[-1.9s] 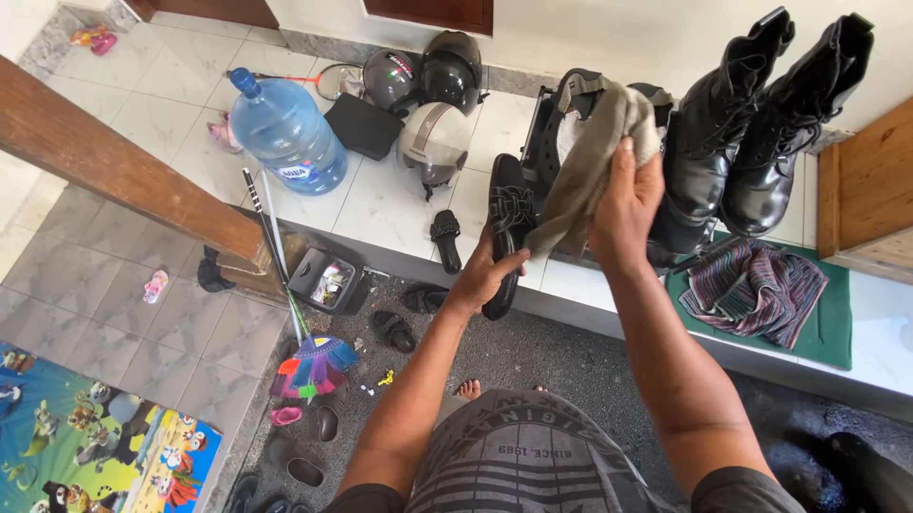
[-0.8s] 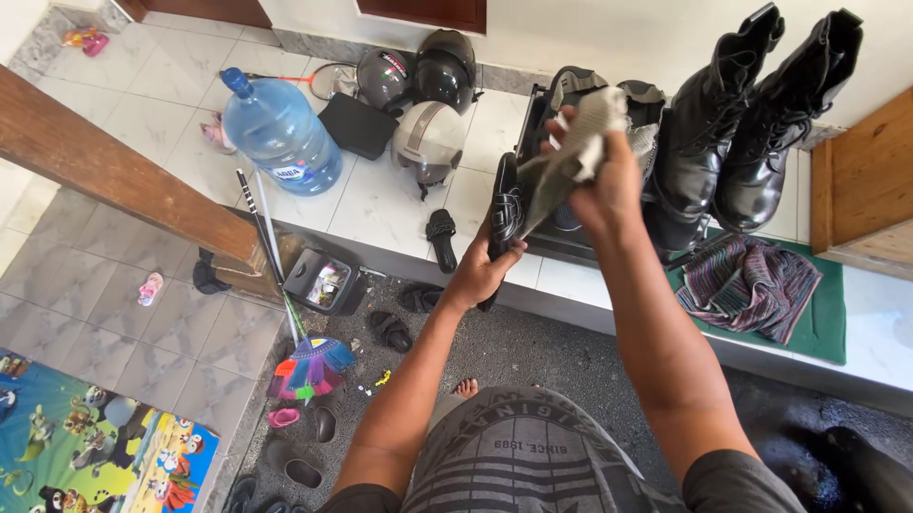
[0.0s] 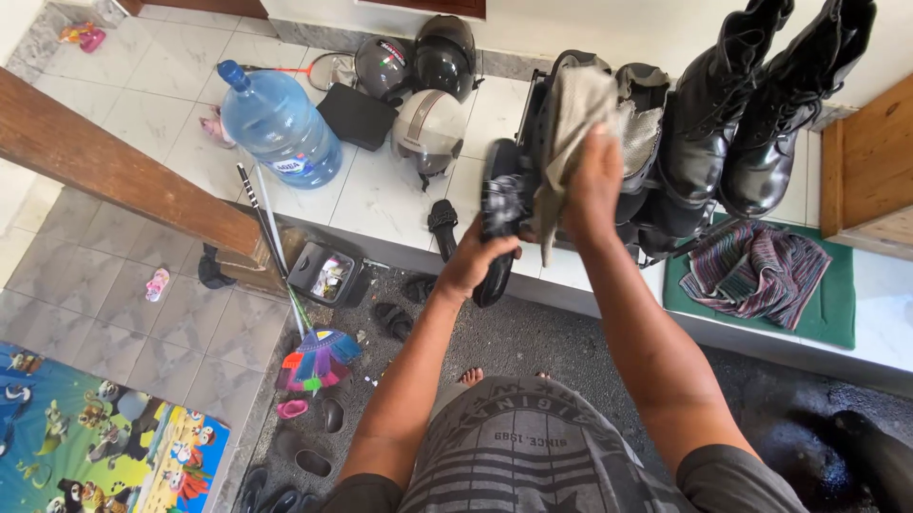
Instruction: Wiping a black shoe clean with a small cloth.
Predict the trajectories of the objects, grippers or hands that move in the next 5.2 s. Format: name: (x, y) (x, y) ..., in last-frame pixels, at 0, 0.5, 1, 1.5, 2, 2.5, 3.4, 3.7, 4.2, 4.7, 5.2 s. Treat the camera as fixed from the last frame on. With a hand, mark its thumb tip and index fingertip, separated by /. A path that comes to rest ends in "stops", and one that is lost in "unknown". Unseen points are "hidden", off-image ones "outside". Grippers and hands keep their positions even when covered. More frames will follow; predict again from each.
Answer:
black braided slide sandal: (499, 217) (460, 187) (452, 199) (457, 213) (464, 210) (464, 210) (479, 190) (489, 198) (488, 204) (481, 208) (456, 180)
small beige cloth: (573, 128) (467, 217) (460, 285) (552, 293) (465, 253) (471, 308) (562, 233) (562, 156) (554, 164) (543, 152) (462, 227)
left hand: (512, 246)/(517, 217) (432, 200)/(495, 173) (394, 192)/(470, 157) (432, 191)/(464, 199) (442, 194)/(467, 209) (443, 185)/(476, 204) (460, 187)/(499, 187) (482, 197)/(497, 198) (477, 197)/(498, 215) (465, 197)/(491, 226) (457, 196)/(480, 206)
right hand: (586, 137)/(572, 135) (473, 252)/(464, 213) (478, 312)/(466, 280) (579, 251)/(559, 239) (482, 271)/(470, 240) (495, 323)/(474, 308) (570, 223)/(564, 210) (573, 154)/(569, 134) (553, 183)/(556, 168) (551, 132)/(543, 130) (461, 266)/(455, 232)

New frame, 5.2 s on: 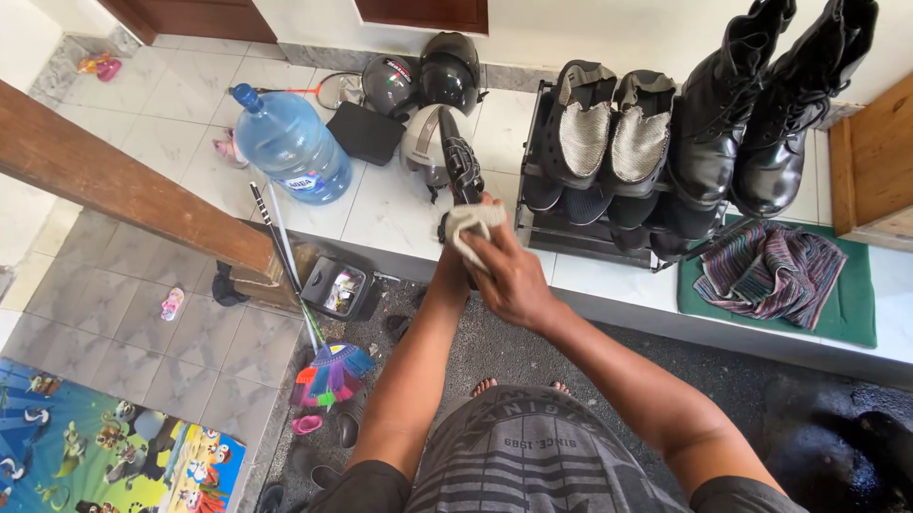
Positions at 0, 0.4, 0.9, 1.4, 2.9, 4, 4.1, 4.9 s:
black braided slide sandal: (465, 182) (446, 198) (435, 187) (449, 207) (576, 208) (646, 198) (636, 199) (607, 253)
small beige cloth: (472, 228) (505, 211) (436, 248) (551, 244) (587, 332) (545, 197) (546, 150) (576, 122)
left hand: (467, 199)/(489, 208) (459, 193)/(463, 203) (454, 198)/(458, 196) (438, 211)/(451, 242) (579, 261)/(577, 237) (513, 131)/(530, 148) (512, 92)/(525, 97) (600, 269)/(601, 245)
right hand: (472, 266)/(465, 233) (530, 183)/(510, 170) (438, 282)/(431, 263) (541, 189)/(560, 157) (601, 278)/(584, 284) (641, 263)/(626, 257) (627, 264)/(614, 257) (610, 303)/(600, 296)

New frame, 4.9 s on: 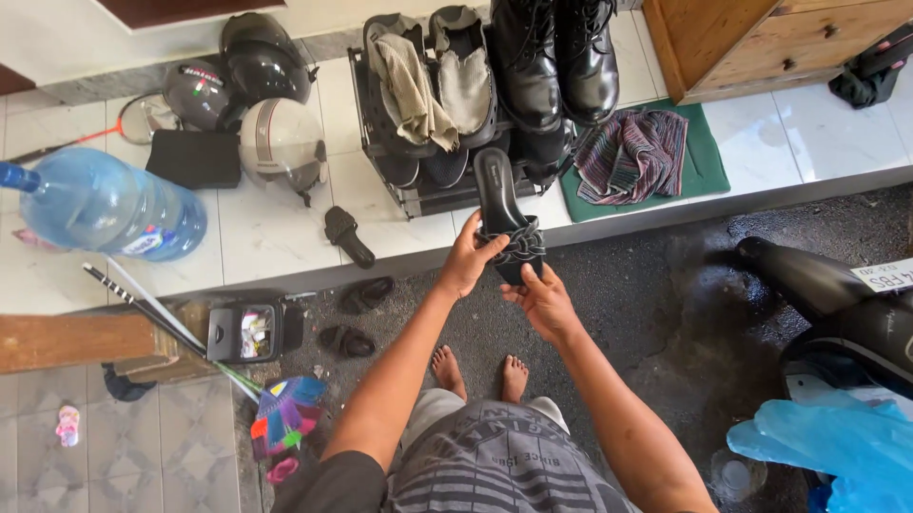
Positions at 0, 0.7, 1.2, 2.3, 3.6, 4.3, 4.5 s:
black braided slide sandal: (505, 217) (529, 253) (523, 262) (491, 223) (485, 182) stops
left hand: (505, 237)/(496, 210) (528, 264)/(517, 244) (521, 272)/(514, 254) (484, 242)/(477, 226) (470, 173)/(452, 167) (472, 166)/(466, 167) (470, 167)/(464, 167)
right hand: (529, 264)/(516, 260) (565, 293)/(557, 279) (550, 303)/(546, 291) (508, 257)/(509, 248) (492, 179)/(494, 174) (493, 182)/(500, 180) (495, 182)/(501, 182)

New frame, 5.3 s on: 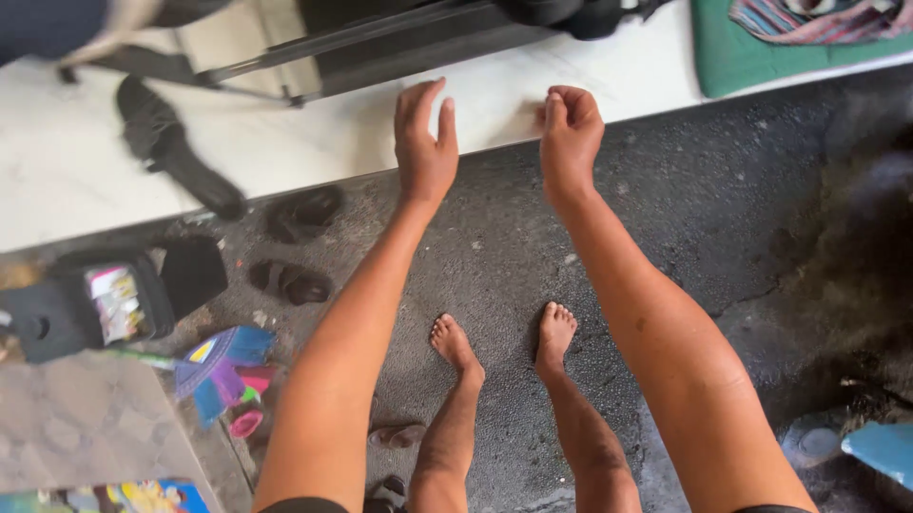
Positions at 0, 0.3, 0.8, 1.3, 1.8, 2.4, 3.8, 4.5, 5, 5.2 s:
black braided slide sandal: (175, 148) (175, 148) (175, 148) (175, 148) (175, 148) (207, 204) outside outside outside outside
left hand: (449, 100)/(443, 80) (386, 166)/(376, 155) (324, 313)/(335, 307) (283, 327)/(296, 322) (281, 278)/(269, 263) (251, 284)/(268, 268) outside/(510, 495) outside outside outside
right hand: (554, 93)/(550, 91) (497, 128)/(497, 123) (359, 232)/(359, 241) (328, 222)/(340, 226) (301, 184)/(317, 192) (295, 229)/(297, 237) (709, 461)/(668, 441) unknown

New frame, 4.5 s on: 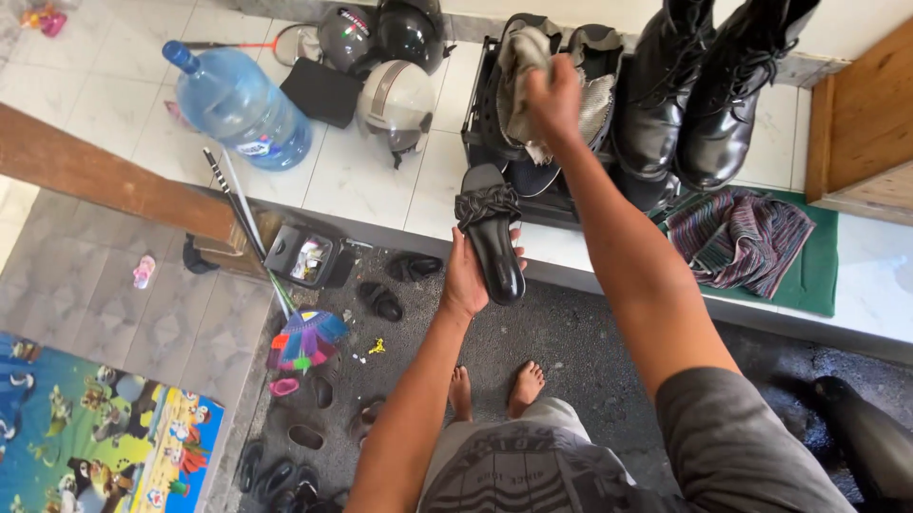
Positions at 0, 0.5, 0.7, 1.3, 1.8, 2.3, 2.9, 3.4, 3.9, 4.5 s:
black braided slide sandal: (492, 234) (487, 216) (485, 209) (458, 232) (462, 229) (509, 218) (517, 210) (516, 238) (525, 265) (530, 286)
small beige cloth: (525, 78) (560, 240) (487, 224) (443, 323) (457, 267) (498, 282) (507, 262) (707, 364) (555, 267) (533, 216)
left hand: (454, 231)/(502, 222) (445, 212)/(501, 206) (459, 217)/(506, 207) (414, 228)/(475, 225) (422, 241)/(477, 239) (468, 231)/(525, 233) (475, 220)/(532, 223) (513, 260)/(515, 224) (544, 301)/(551, 262) (552, 302)/(553, 254)
right hand: (530, 82)/(540, 83) (567, 232)/(569, 225) (491, 232)/(490, 210) (462, 333)/(460, 322) (464, 270)/(464, 253) (520, 304)/(502, 292) (513, 283)/(516, 266) (822, 334)/(820, 273) (547, 211)/(556, 196) (536, 246)/(568, 199)

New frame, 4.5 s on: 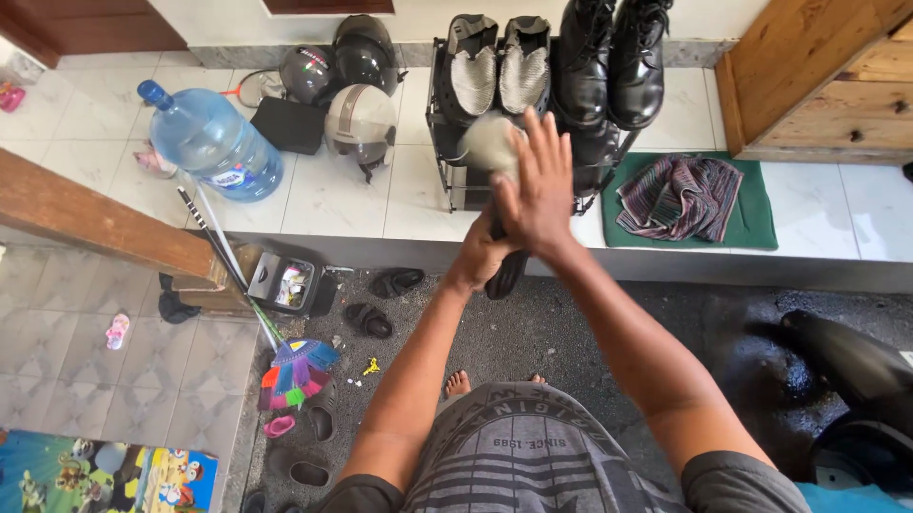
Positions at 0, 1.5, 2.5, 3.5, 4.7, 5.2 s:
black braided slide sandal: (502, 235) (516, 221) (482, 217) (471, 178) (468, 155) (478, 155)
small beige cloth: (489, 145) (537, 152) (583, 160) (473, 247) (450, 216) (462, 204)
left hand: (522, 235)/(515, 195) (524, 246)/(514, 188) (467, 203)/(477, 187) (446, 199)/(479, 194) (431, 174)/(487, 176) (444, 183)/(478, 173)
right hand: (496, 173)/(516, 128) (549, 172)/(548, 151) (615, 156)/(586, 135) (497, 280)/(478, 261) (481, 247)/(480, 213) (482, 208)/(485, 162)

